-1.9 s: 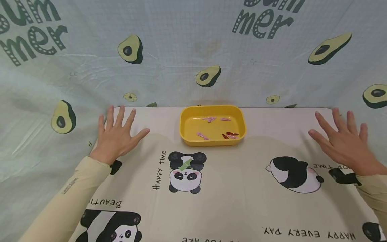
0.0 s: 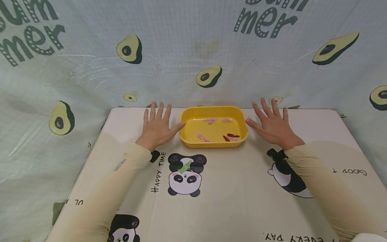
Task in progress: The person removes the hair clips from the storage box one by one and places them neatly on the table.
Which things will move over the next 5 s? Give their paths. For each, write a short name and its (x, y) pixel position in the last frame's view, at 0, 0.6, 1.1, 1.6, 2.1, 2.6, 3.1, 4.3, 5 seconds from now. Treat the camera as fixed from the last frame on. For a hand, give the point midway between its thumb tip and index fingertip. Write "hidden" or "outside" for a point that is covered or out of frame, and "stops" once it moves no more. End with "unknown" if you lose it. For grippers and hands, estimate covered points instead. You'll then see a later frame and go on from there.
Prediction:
yellow plastic storage box: (213, 127) (213, 127) (213, 127) (213, 126) (213, 127) (213, 128) (213, 131) (214, 143) (214, 153)
left hand: (174, 115) (182, 116) (182, 121) (178, 124) (179, 125) (178, 126) (178, 129) (176, 140) (174, 151)
right hand: (248, 112) (236, 114) (237, 115) (238, 123) (240, 124) (241, 127) (242, 130) (245, 142) (247, 152)

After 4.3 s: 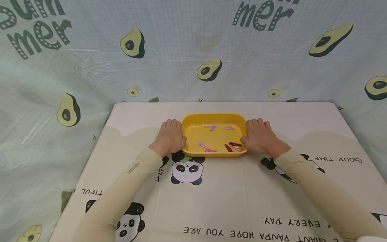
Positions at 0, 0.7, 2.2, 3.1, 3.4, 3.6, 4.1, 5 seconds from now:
yellow plastic storage box: (214, 134) (214, 144) (213, 160) stops
left hand: (178, 133) (176, 143) (171, 158) stops
right hand: (245, 134) (247, 143) (242, 140) (202, 143) (196, 151) (196, 157) (197, 165) (200, 174)

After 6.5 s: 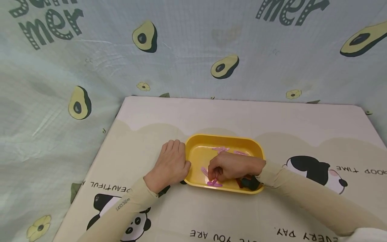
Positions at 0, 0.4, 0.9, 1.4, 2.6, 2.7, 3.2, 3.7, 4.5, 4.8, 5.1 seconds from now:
pink snap hair clip: (214, 181) (213, 177) (213, 173) (217, 168) (239, 148) (242, 147) (257, 142) (267, 138) (269, 140) stops
right hand: (212, 179) (211, 177) (208, 171) (213, 165) (235, 146) (238, 145) (252, 138) (263, 134) (266, 137) stops

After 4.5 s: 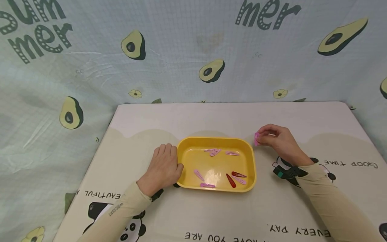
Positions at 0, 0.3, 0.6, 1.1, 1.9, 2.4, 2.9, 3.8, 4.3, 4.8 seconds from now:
right hand: (254, 136) (254, 137) (255, 138) (254, 139) (253, 139) (255, 141) (254, 136) (233, 135) (216, 142) (201, 150)

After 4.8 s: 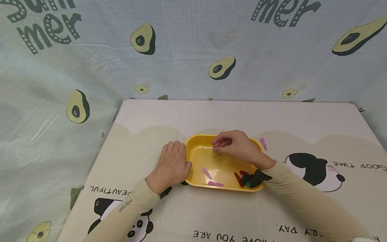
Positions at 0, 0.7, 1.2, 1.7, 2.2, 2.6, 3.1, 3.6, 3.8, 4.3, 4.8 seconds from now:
right hand: (211, 148) (203, 158) (199, 166) (199, 171) (199, 172) (201, 171) (200, 172) (202, 173) (202, 173) (200, 172) (200, 169)

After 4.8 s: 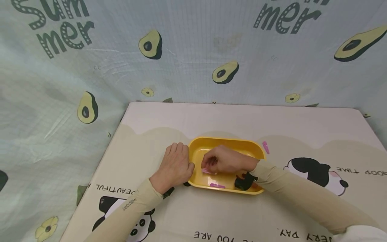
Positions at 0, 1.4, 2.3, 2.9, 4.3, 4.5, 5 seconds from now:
light pink snap hair clip: (209, 171) (243, 142) (268, 137) (272, 141) (271, 146) stops
right hand: (203, 170) (240, 140) (265, 133) (269, 137) (269, 142) stops

